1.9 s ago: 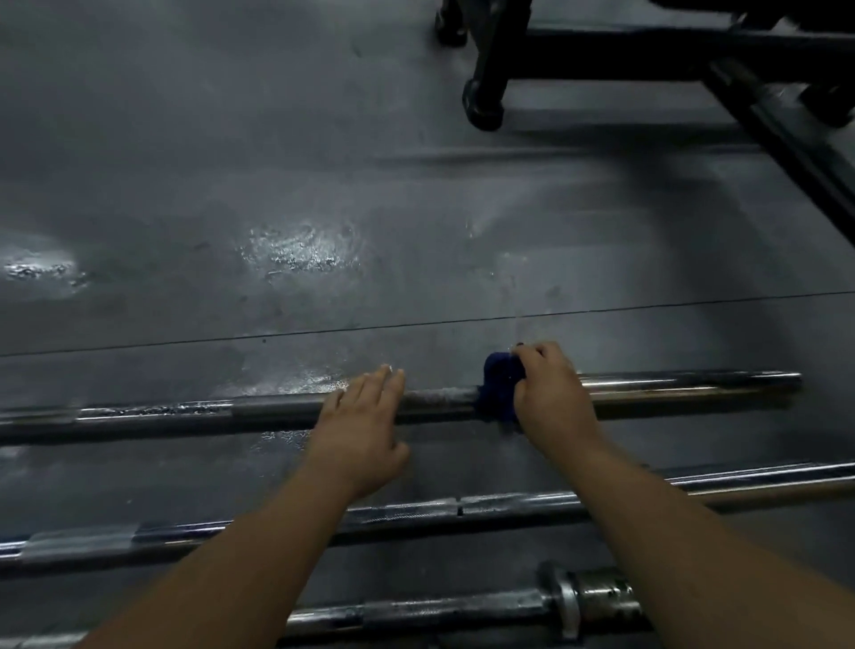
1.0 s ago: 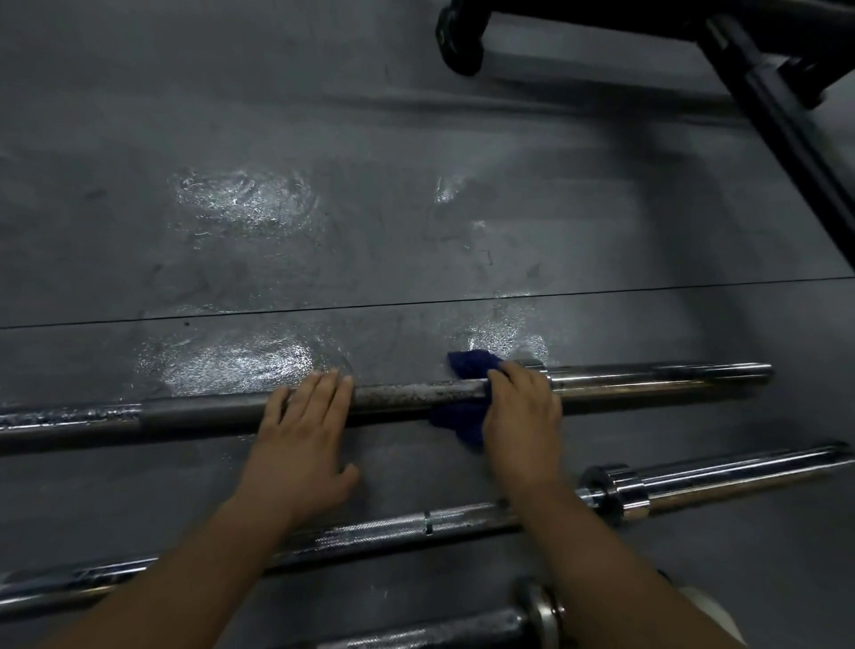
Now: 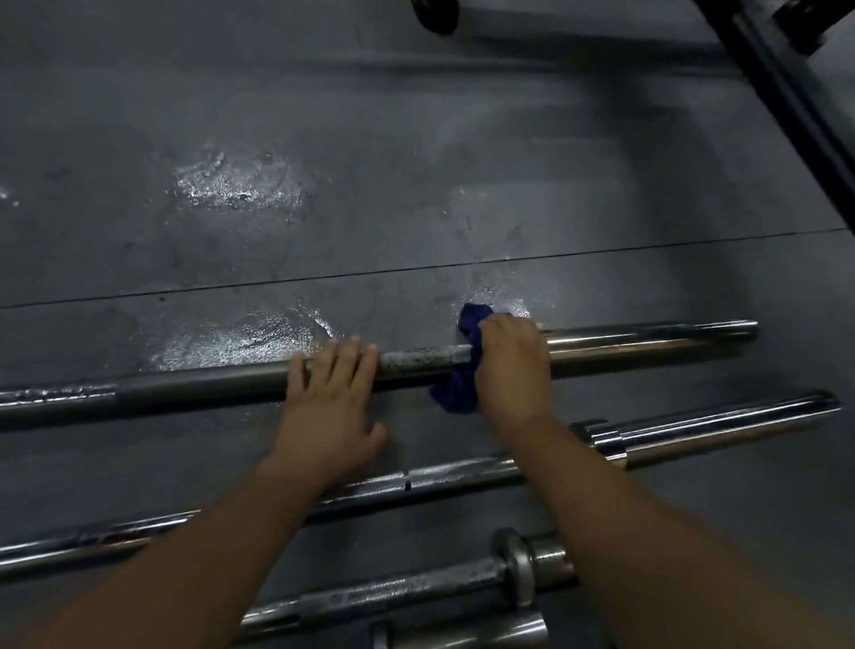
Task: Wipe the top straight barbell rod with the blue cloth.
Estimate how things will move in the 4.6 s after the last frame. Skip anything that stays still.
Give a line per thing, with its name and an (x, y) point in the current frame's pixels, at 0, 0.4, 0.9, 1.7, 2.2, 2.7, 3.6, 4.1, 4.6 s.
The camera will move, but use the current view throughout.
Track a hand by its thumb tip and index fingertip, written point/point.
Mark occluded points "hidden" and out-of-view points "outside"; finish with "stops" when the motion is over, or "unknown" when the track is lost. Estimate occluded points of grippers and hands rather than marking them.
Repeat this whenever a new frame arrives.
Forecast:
blue cloth: (464, 359) (475, 336) (492, 361) (475, 395) (394, 401) (412, 416) (344, 379) (330, 327) (383, 355)
long straight barbell with dark grips: (381, 367) (384, 369) (381, 368) (384, 417) (355, 419) (298, 427) (270, 401) (257, 358) (288, 384)
left hand: (377, 427)/(363, 352) (393, 424)/(387, 350) (395, 422)/(387, 354) (371, 442)/(363, 411) (288, 456)/(284, 414) (232, 461)/(217, 432) (239, 419)/(228, 367) (224, 353)/(216, 343) (210, 395)/(206, 382)
right hand: (486, 368)/(481, 354) (466, 392)/(462, 354) (507, 382)/(525, 330) (436, 428)/(425, 408) (328, 422)/(315, 395) (338, 417)/(329, 399) (350, 384)/(363, 369) (262, 347)/(267, 329) (329, 415)/(343, 410)

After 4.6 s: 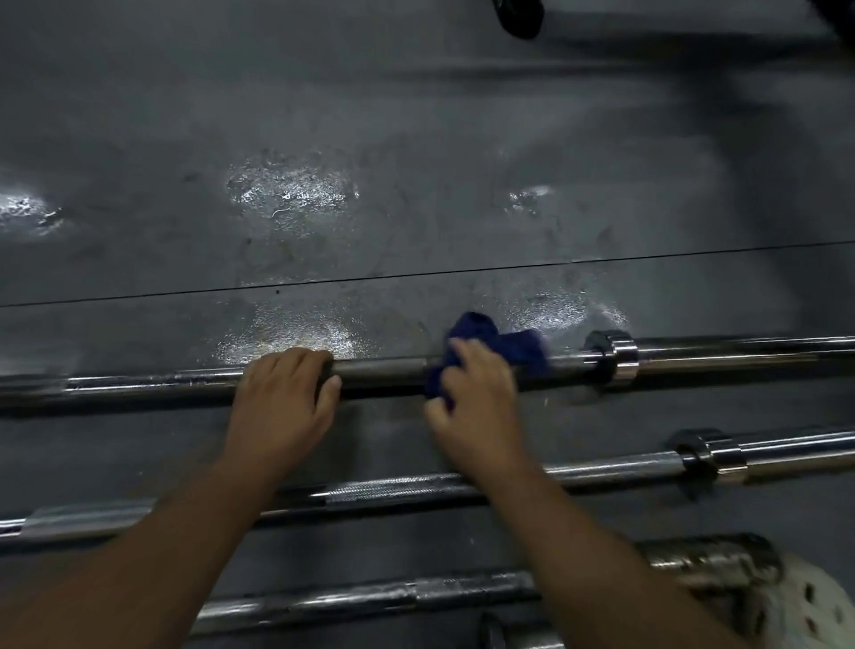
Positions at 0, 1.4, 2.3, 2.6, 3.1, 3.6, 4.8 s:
blue cloth: (489, 348) outside hidden hidden (526, 636) outside outside
long straight barbell with dark grips: (387, 375) (289, 399) stops
left hand: (332, 378)/(322, 367) outside/(189, 524) unknown
right hand: (438, 404)/(447, 401) (626, 637)/outside unknown

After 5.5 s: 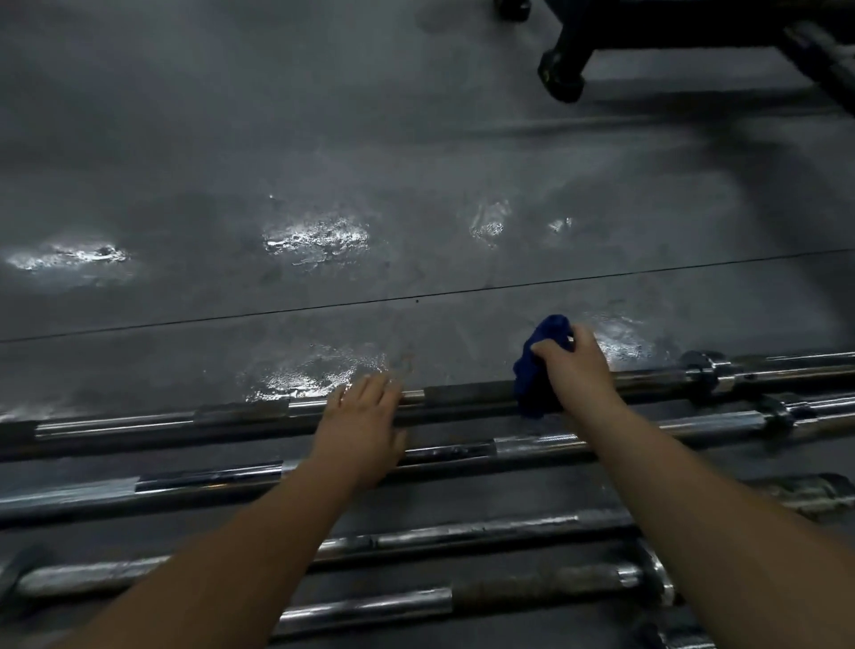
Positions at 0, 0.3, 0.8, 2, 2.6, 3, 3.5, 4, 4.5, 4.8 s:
blue cloth: (538, 365) (416, 380) (429, 366) (439, 393) (520, 354) (503, 348) (478, 329) (475, 333) (480, 340) (482, 350)
long straight barbell with dark grips: (407, 401) (401, 410) (400, 385) (400, 408) (407, 389) (409, 365) (402, 351) (362, 355) (340, 360) (330, 363)
left hand: (407, 425)/(401, 376) (395, 416)/(383, 399) (401, 393)/(388, 353) (397, 431)/(383, 397) (397, 402)/(384, 374) (404, 381)/(398, 335) (396, 370)/(393, 323) (259, 423)/(276, 345) (282, 406)/(289, 336) (290, 411)/(288, 334)
right hand: (538, 345)/(546, 328) (414, 384)/(419, 383) (433, 399)/(424, 371) (454, 407)/(452, 396) (527, 364)/(524, 361) (515, 367)/(506, 338) (482, 340)/(480, 327) (489, 352)/(470, 326) stops

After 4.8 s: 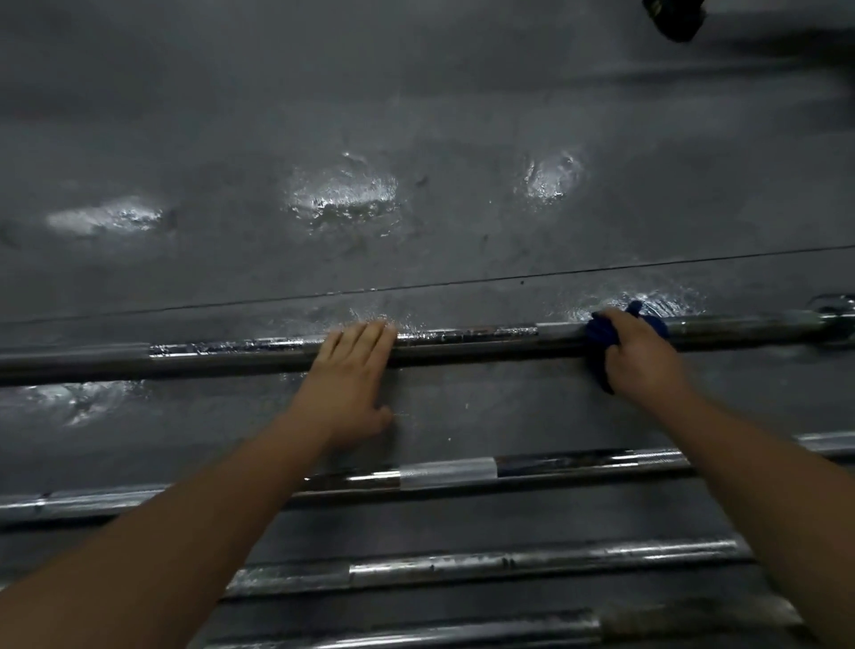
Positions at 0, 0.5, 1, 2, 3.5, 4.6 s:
blue cloth: (608, 341) (608, 349) (530, 344) (498, 366) (472, 359) (410, 348)
long straight barbell with dark grips: (421, 347) (415, 351) (436, 347) (390, 387) (386, 362) (386, 343)
left hand: (395, 404)/(393, 318) (380, 404)/(384, 319) (389, 408)/(389, 321) (374, 436)/(374, 378) (388, 399)/(374, 339) (380, 375)/(379, 325)
right hand: (618, 350)/(598, 312) (620, 354)/(596, 321) (549, 352)/(527, 326) (503, 376)/(499, 377) (485, 357)/(480, 346) (427, 360)/(413, 328)

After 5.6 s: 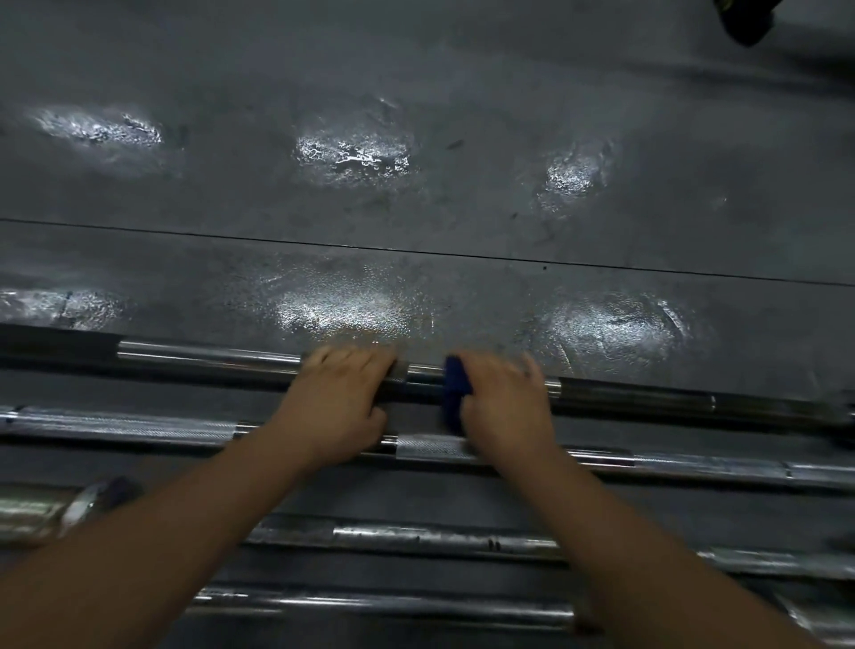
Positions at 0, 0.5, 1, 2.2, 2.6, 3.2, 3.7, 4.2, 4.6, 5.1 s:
blue cloth: (454, 388) (424, 377) (431, 340) (416, 359) (436, 391) (451, 360) (471, 332) (397, 347) (521, 414) (532, 438)
long straight barbell with dark grips: (401, 380) (400, 377) (409, 336) (393, 365) (392, 392) (401, 336) (399, 306) (373, 349) (386, 391) (342, 370)
left hand: (375, 411)/(388, 362) (395, 405)/(394, 354) (394, 373)/(391, 310) (391, 370)/(388, 343) (384, 395)/(388, 371) (385, 364)/(384, 311) (384, 314)/(383, 292) (383, 355)/(388, 330) (374, 396)/(374, 374) (343, 437)/(358, 397)
right hand: (474, 403)/(454, 365) (435, 396)/(422, 365) (438, 366)/(433, 326) (423, 372)/(415, 351) (440, 410)/(437, 384) (472, 356)/(459, 325) (482, 330)/(472, 294) (403, 365)/(393, 329) (539, 429)/(512, 391) (539, 434)/(521, 405)

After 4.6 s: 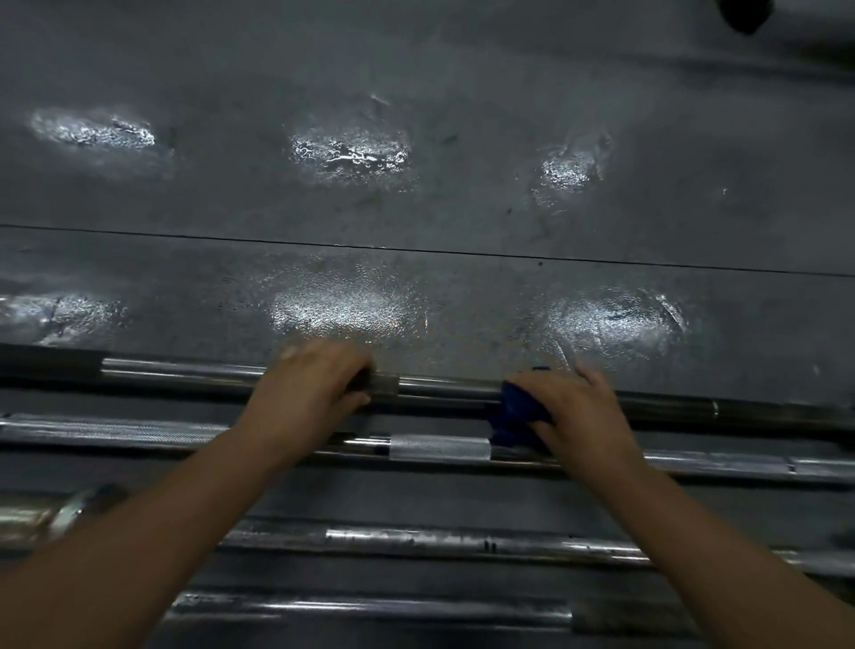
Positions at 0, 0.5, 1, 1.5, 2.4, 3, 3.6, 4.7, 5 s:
blue cloth: (517, 412) (524, 437) hidden hidden (272, 402) (311, 375) (260, 359) (321, 328) (191, 304)
long straight barbell with dark grips: (381, 391) (336, 371) (336, 371) (336, 371) (336, 371) (277, 383) (257, 364) (243, 323) (204, 304)
left hand: (366, 396)/(366, 375) (333, 439)/(347, 398) outside unknown

